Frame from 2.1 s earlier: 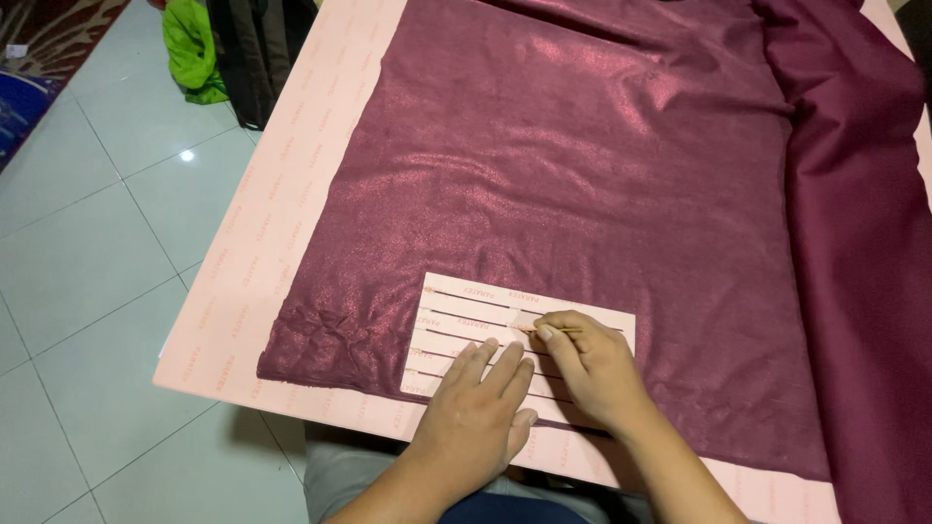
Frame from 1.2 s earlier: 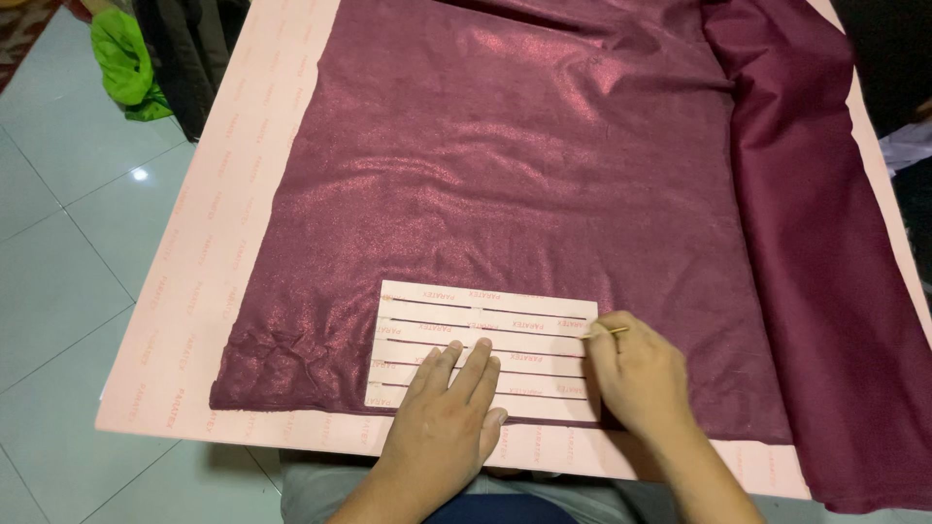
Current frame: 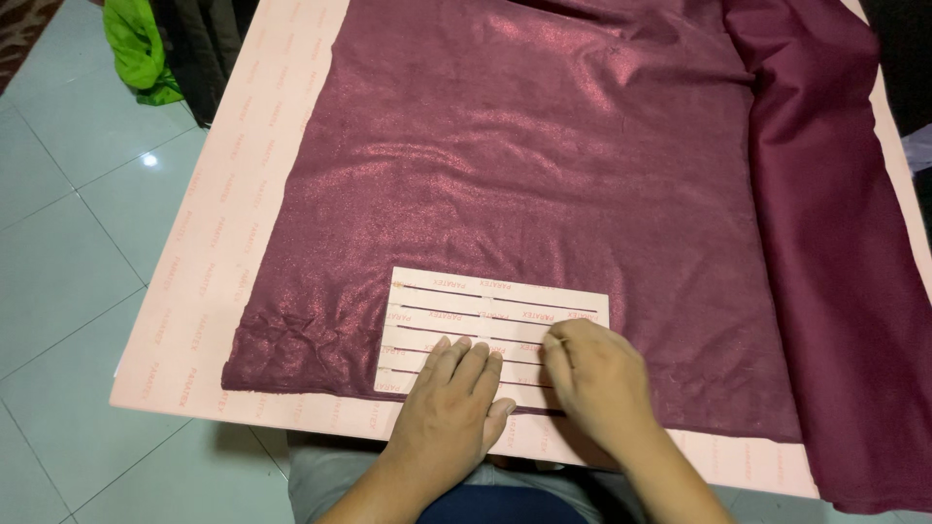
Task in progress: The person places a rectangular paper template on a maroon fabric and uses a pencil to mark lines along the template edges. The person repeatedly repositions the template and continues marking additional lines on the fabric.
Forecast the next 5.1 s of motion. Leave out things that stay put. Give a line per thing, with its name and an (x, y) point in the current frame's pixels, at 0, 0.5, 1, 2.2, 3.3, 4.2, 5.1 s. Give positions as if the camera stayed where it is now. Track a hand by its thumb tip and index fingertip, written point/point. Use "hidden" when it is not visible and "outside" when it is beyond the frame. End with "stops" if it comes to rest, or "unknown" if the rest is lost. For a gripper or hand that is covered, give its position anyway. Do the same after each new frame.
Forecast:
thin gold pencil: (555, 342) (584, 329) (438, 319) (538, 349) (433, 349) (596, 372) (641, 377)
left hand: (509, 406)/(497, 356) (513, 408)/(503, 353) (504, 412)/(492, 385) (502, 423)/(497, 375) (486, 431)/(483, 406) (486, 388)/(489, 353) (484, 384)/(485, 355)
right hand: (547, 342)/(553, 340) (571, 326)/(569, 324) (433, 325)/(427, 317) (533, 350)/(524, 348) (430, 359)/(428, 355) (582, 369)/(582, 365) (633, 375)/(620, 373)

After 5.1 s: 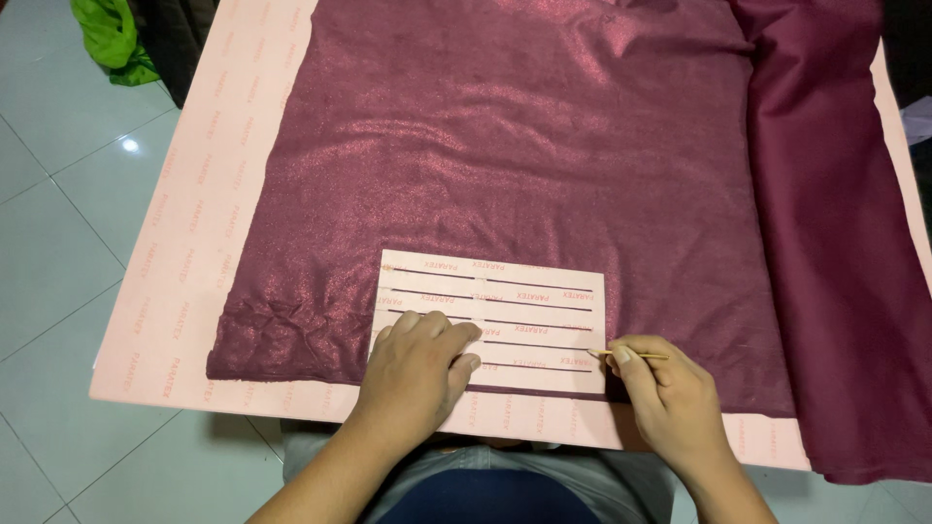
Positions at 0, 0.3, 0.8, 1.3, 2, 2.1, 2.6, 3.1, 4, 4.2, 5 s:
thin gold pencil: (633, 354) (632, 373) (558, 373) (588, 373) (611, 374) (582, 387) (636, 398) (634, 402) (551, 394) (560, 386) (539, 391)
left hand: (475, 364)/(476, 335) (472, 368)/(476, 334) (473, 370)/(480, 336) (474, 371)/(478, 338) (463, 359)/(484, 331) (458, 361)/(480, 333) (454, 364)/(476, 333) (451, 363)/(475, 330) (456, 360)/(479, 335) (462, 359)/(480, 335) (444, 361)/(465, 327)
right hand: (625, 351)/(612, 350) (624, 370)/(613, 369) (547, 374)/(549, 372) (576, 369)/(584, 364) (600, 375)/(591, 371) (580, 389)/(568, 382) (619, 394)/(617, 388) (627, 400)/(623, 395) (549, 397)/(540, 389) (552, 389)/(541, 382) (532, 396)/(520, 385)

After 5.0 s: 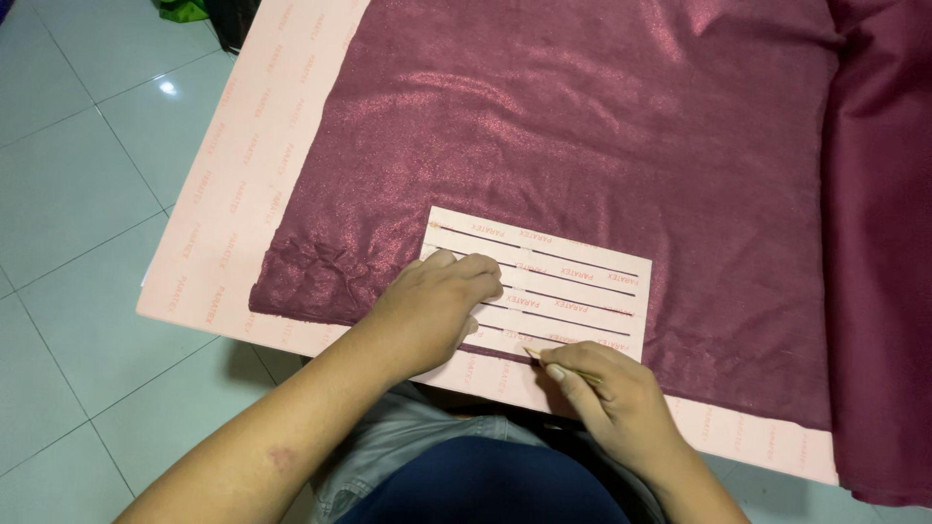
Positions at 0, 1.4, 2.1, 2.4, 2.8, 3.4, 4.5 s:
thin gold pencil: (565, 368) (486, 345) (465, 332) (472, 338) (581, 366) (581, 364) (669, 394)
left hand: (472, 327)/(497, 295) (431, 316)/(462, 284) (440, 316)/(462, 283) (438, 316)/(462, 282) (434, 311)/(462, 284) (481, 336)/(476, 320) (517, 396)/(546, 352)
right hand: (557, 372)/(545, 361) (478, 349)/(472, 341) (456, 342)/(453, 335) (461, 348)/(460, 339) (566, 370)/(559, 363) (570, 366)/(564, 358) (661, 390)/(654, 387)

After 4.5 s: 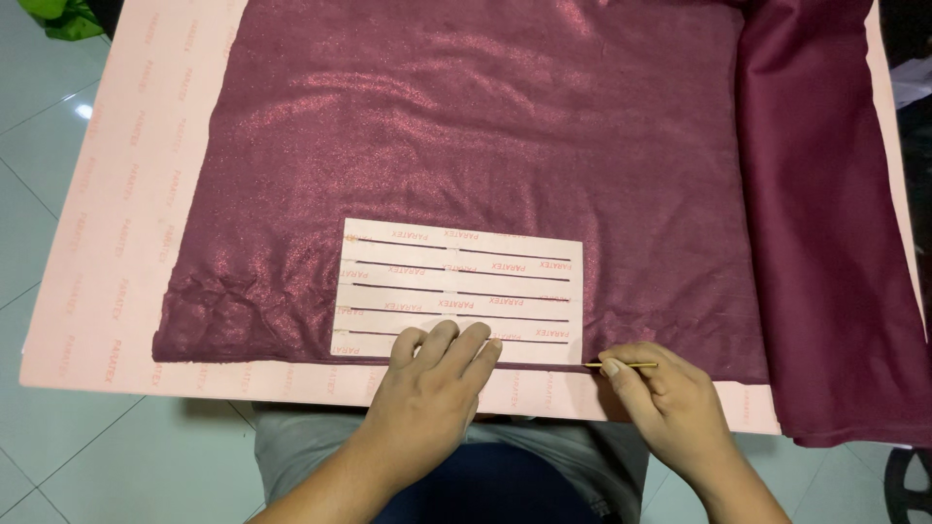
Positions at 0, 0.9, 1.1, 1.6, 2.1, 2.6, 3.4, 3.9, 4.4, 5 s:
thin gold pencil: (620, 365) (608, 284) (611, 374) (491, 305) (377, 314) (383, 297) (416, 277) (395, 282) (416, 256) (399, 255)
left hand: (472, 392)/(495, 343) (474, 384)/(494, 343) (491, 367)/(500, 351) (495, 376)/(495, 352) (505, 382)/(498, 369) (514, 390)/(508, 373) (497, 379)/(495, 378) (494, 371)/(498, 363) (472, 344)/(477, 341) (475, 352)/(478, 350)
right hand: (612, 363)/(606, 360) (599, 284)/(597, 280) (600, 369)/(594, 365) (483, 308)/(470, 306) (377, 318)/(374, 311) (380, 296)/(385, 292) (411, 285)/(415, 274) (403, 287)/(399, 279) (413, 262)/(408, 254) (396, 258)/(398, 252)

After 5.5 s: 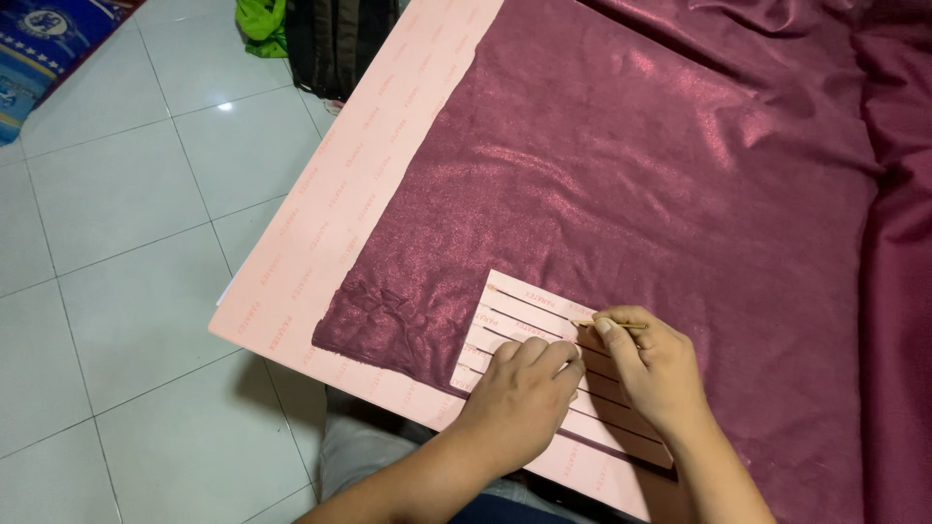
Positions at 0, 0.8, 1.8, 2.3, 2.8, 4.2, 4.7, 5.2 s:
pink slotted paper template: (571, 364) (571, 364) (576, 367) (570, 395) (779, 349) (780, 343) (779, 297) (683, 243)
thin gold pencil: (610, 325) (578, 316) (701, 454) (681, 452) (835, 465) (810, 457) (802, 403) outside
left hand: (568, 394)/(581, 368) (567, 407)/(555, 399) (484, 369)/(465, 318) (436, 422)/(430, 384) (404, 339)/(393, 295) (311, 306)/(310, 277) (335, 312)/(311, 280) (314, 278)/(308, 250)
right hand: (605, 323)/(597, 318) (569, 309)/(573, 309) (709, 432)/(678, 416) (685, 457)/(674, 435) (824, 456)/(807, 438) (790, 448)/(772, 442) (792, 395)/(784, 388) (876, 437)/outside

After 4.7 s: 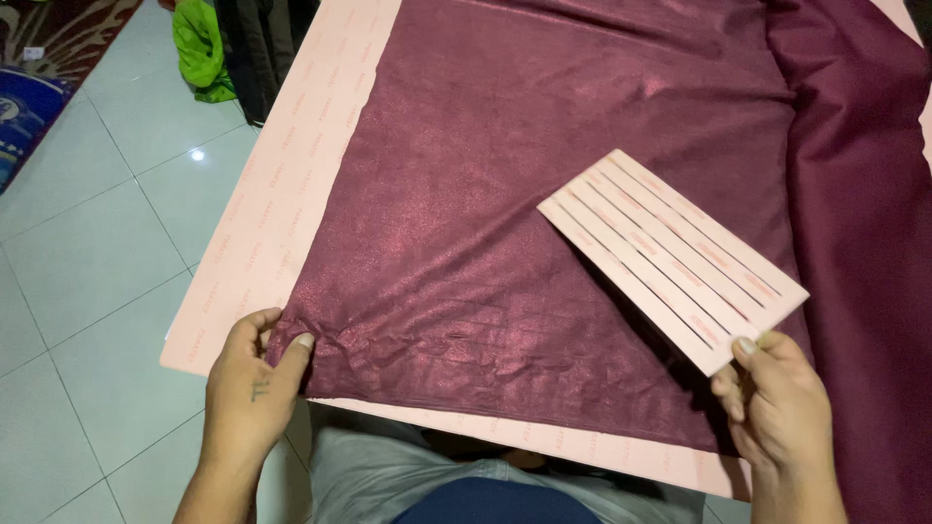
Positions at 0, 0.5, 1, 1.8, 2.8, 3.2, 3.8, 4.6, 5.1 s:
pink slotted paper template: (670, 258) (572, 226) (572, 226) (572, 226) (547, 244) (502, 250) (366, 266) (451, 265) (497, 260)
thin gold pencil: (754, 346) (898, 379) (898, 433) outside (617, 360) (613, 367) (774, 386) stops
maroon fabric: (591, 208) (595, 220) (583, 220) (597, 242) (597, 234) stops
left hand: (303, 342)/(276, 317) (276, 315)/(269, 290) (274, 308)/(260, 289) (295, 322)/(280, 288) (457, 243)/(435, 206) (404, 227)/(397, 227) (256, 269)/(251, 271) (340, 282)/(335, 245) (392, 266)/(378, 232)
right hand: (744, 340)/(737, 336) (831, 365)/(912, 359) (824, 435)/(902, 436) (862, 476)/(927, 456) (582, 368)/(611, 320) (589, 387)/(599, 331) (751, 369)/(766, 349) (759, 367)/(774, 349) (759, 372)/(775, 352)

